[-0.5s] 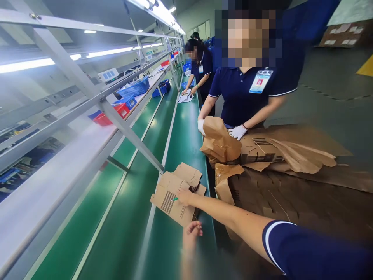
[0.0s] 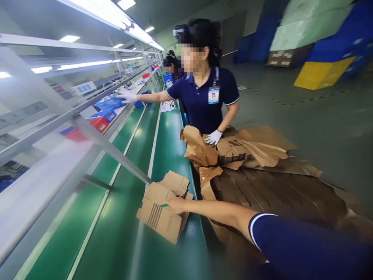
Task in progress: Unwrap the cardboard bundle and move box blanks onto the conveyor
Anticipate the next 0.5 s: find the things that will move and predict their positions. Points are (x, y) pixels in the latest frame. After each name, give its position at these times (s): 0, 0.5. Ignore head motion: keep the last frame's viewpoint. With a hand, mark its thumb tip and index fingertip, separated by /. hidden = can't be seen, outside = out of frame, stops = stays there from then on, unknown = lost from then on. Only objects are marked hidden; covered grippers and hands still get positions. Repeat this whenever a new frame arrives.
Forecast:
green utility knife: (164, 205) (277, 204)
right hand: (168, 209)/(168, 208) (275, 206)/(275, 210)

